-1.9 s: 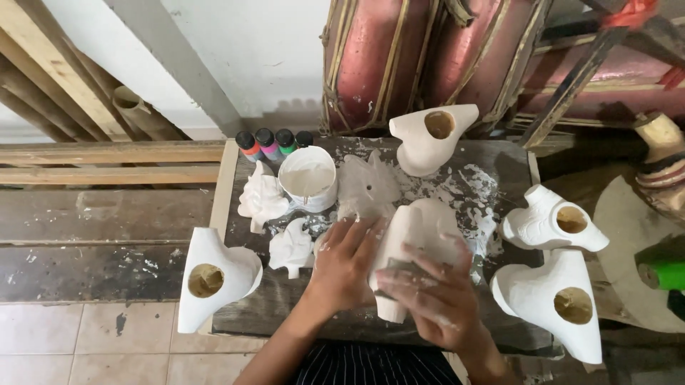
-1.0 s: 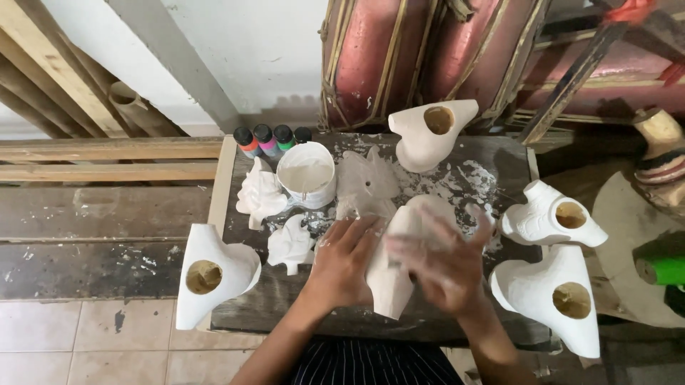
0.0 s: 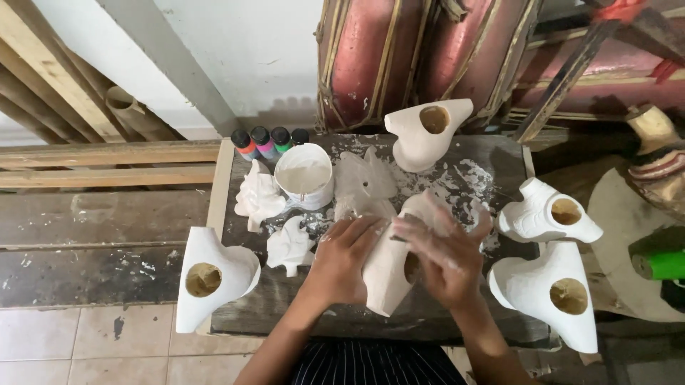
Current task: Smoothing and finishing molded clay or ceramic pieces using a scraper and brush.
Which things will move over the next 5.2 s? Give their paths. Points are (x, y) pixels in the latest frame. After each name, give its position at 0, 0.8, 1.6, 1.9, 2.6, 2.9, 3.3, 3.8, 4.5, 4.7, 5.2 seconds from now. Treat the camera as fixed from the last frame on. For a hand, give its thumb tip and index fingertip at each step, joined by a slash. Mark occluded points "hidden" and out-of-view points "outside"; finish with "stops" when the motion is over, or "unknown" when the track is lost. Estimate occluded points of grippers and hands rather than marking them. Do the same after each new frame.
white puppet torso with faceted base: (393, 262) (389, 274) (387, 283) (385, 273) (366, 271) (372, 269) (375, 270) (370, 261) (366, 251) (361, 241) (366, 243)
gray sandpaper piece: (405, 230) (405, 244) (412, 232) (395, 280) (448, 233) (430, 248) (396, 250) (377, 266) (390, 252) (384, 264) (386, 259)
left hand: (353, 266)/(384, 224) (360, 275)/(384, 235) (382, 286)/(388, 234) (373, 277)/(380, 235) (389, 285)/(383, 242) (361, 239)/(374, 239) (341, 241)/(376, 230) (354, 237)/(379, 253) (357, 233)/(369, 217) (346, 227)/(355, 207) (360, 230)/(371, 214)
right hand: (414, 242)/(397, 243) (405, 247)/(418, 258) (414, 239)/(410, 238) (404, 272)/(383, 276) (464, 229)/(457, 213) (423, 247)/(420, 234) (410, 263)/(399, 251) (398, 280)/(384, 269) (401, 265)/(394, 245) (398, 276)/(388, 261) (399, 273)/(390, 257)

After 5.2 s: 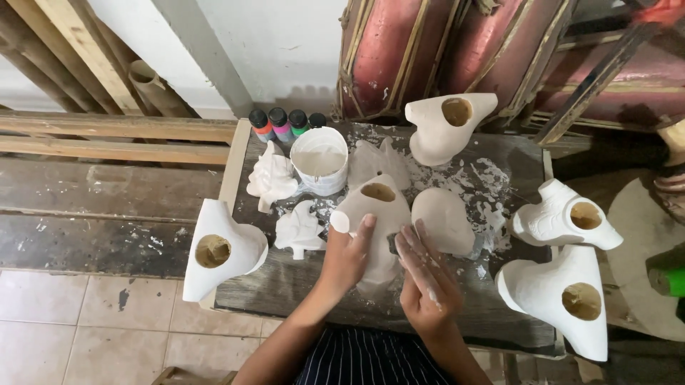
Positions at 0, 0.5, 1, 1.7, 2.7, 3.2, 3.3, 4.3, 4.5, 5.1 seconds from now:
white puppet torso with faceted base: (377, 227) (378, 225) (382, 228) (375, 224) (381, 244) (375, 262) (376, 263) (392, 288) (381, 281) (401, 301)
gray sandpaper piece: (396, 244) (397, 239) (403, 229) (394, 241) (426, 232) (473, 222) (470, 222) (420, 242) (422, 242) (428, 243)
left hand: (372, 213)/(383, 199) (377, 221)/(387, 201) (394, 234)/(388, 200) (374, 222)/(377, 197) (358, 233)/(373, 208) (320, 212)/(385, 205) (322, 216)/(388, 209) (411, 313)/(410, 253) (382, 292)/(416, 264) (404, 309)/(418, 251)
right hand: (408, 259)/(400, 241) (404, 259)/(402, 239) (410, 250)/(410, 228) (401, 263)/(401, 241) (426, 256)/(424, 231) (493, 234)/(484, 220) (490, 235)/(480, 220) (433, 249)/(409, 244) (434, 272)/(407, 238) (438, 247)/(422, 262)

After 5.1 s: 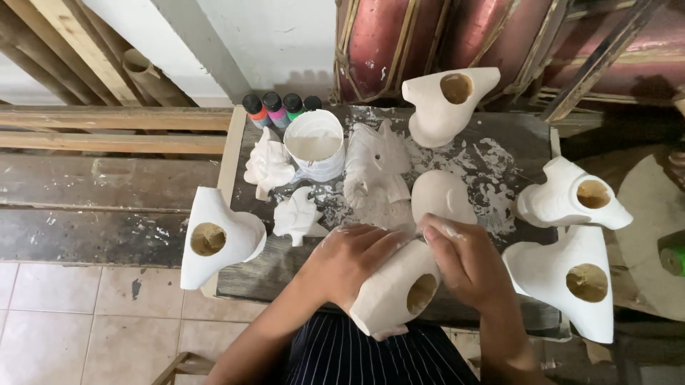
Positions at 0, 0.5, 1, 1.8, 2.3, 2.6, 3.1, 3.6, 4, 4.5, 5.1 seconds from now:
white puppet torso with faceted base: (396, 289) (394, 281) (394, 279) (366, 253) (369, 247) (387, 236) (391, 233) (397, 231) (396, 234) (395, 221) (395, 219)
gray sandpaper piece: (426, 230) hidden hidden (441, 218) (415, 205) (427, 204) (428, 201) (464, 215) (401, 207) stops
left hand: (399, 297)/(414, 238) (386, 301)/(422, 262) (396, 287)/(404, 240) (353, 274)/(381, 236) (369, 258)/(387, 231) (379, 214)/(357, 176) (408, 286)/(369, 175) (418, 281)/(352, 171) (420, 281)/(379, 193) (422, 260)/(383, 182) (414, 257)/(376, 182)
right hand: (436, 234)/(420, 249) (462, 250)/(438, 236) (437, 226)/(421, 230) (453, 200)/(423, 188) (411, 229)/(400, 195) (437, 218)/(429, 192) (439, 211)/(433, 186) (480, 211)/(474, 206) (412, 219)/(414, 204) (417, 224)/(400, 212) (409, 220)/(396, 209)

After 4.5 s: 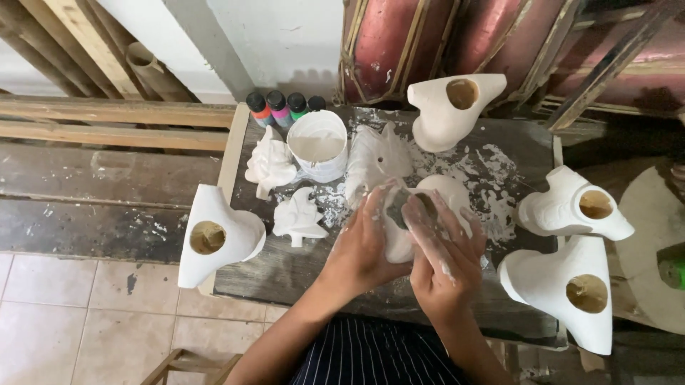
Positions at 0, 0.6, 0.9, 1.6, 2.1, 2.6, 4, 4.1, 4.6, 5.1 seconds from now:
white puppet torso with faceted base: (398, 225) (399, 222) (396, 221) (364, 197) (381, 204) (410, 224) (318, 257) (325, 262) (335, 260) (344, 268)
gray sandpaper piece: (401, 210) (403, 212) (399, 216) (446, 249) (422, 253) (400, 257) stops
left hand: (423, 265)/(388, 184) (415, 262)/(381, 184) (409, 262)/(371, 184) (386, 205)/(299, 154) (361, 200)/(312, 166) (402, 276)/(412, 193) (343, 281)/(316, 215) (343, 287)/(324, 225) (359, 269)/(336, 215) (370, 278)/(343, 219)
right hand: (421, 228)/(404, 215) (413, 224)/(400, 212) (409, 235)/(394, 223) (464, 259)/(458, 248) (401, 284)/(420, 221) (465, 232)/(460, 219) (443, 231)/(474, 181) (432, 235)/(461, 190) (452, 253)/(485, 233) (462, 251)/(465, 248)

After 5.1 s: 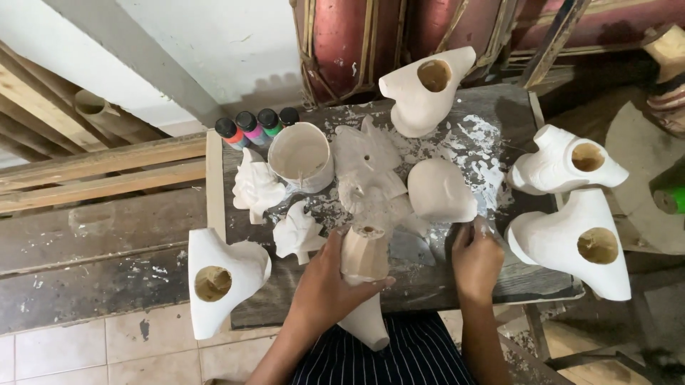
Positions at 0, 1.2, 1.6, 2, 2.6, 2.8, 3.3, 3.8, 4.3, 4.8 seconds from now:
white puppet torso with faceted base: (362, 280) (377, 282) (380, 265) (389, 261) (389, 246) (400, 248) (390, 241) (396, 249) (382, 248) (390, 248)
brown-backed sandpaper piece: (482, 219) (406, 241) (406, 235) (418, 227) (415, 226) (423, 200) (418, 219) (417, 205) (401, 226) (413, 209)
left hand: (391, 285)/(348, 231) (398, 288)/(379, 239) (405, 264)/(383, 214) (414, 264)/(388, 209) (414, 254)/(381, 196) (426, 251)/(393, 193) (414, 241)/(379, 196) (433, 251)/(380, 198) (418, 246)/(372, 201) (418, 251)/(369, 195)
right hand: (468, 227)/(471, 224) (402, 254)/(413, 240) (418, 260)/(400, 256) (430, 255)/(413, 253) (423, 250)/(408, 245) (429, 230)/(413, 222) (431, 255)/(402, 246) (412, 230)/(392, 224) (408, 258)/(384, 249) (412, 244)/(394, 232)

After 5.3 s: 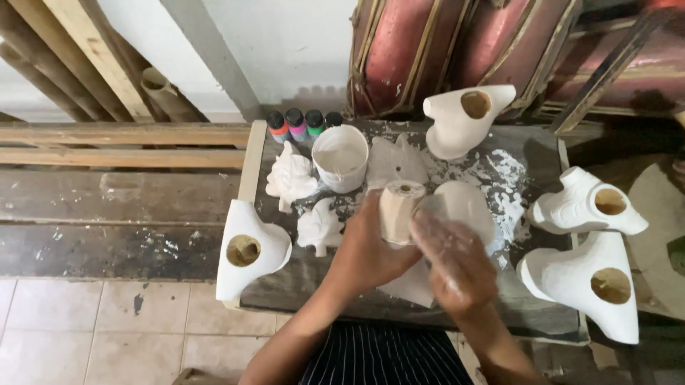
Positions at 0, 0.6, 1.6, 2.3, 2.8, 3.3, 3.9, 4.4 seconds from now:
white puppet torso with faceted base: (405, 241) (396, 242) (400, 243) (397, 262) (399, 261) (411, 260) (410, 267) (404, 282)
brown-backed sandpaper piece: (430, 210) (425, 216) (425, 212) (461, 196) (457, 225) (457, 258) (453, 245) (488, 251)
left hand: (429, 245)/(404, 194) (422, 240)/(398, 196) (432, 243)/(395, 194) (428, 260)/(409, 208) (426, 236)/(408, 213) (399, 218)/(385, 195) (381, 216)/(384, 195) (392, 228)/(420, 225)
right hand: (433, 247)/(425, 235) (430, 239)/(417, 232) (427, 238)/(408, 231) (483, 207)/(480, 200) (478, 229)/(473, 224) (476, 278)/(478, 265) (461, 254)/(452, 238) (498, 261)/(505, 257)

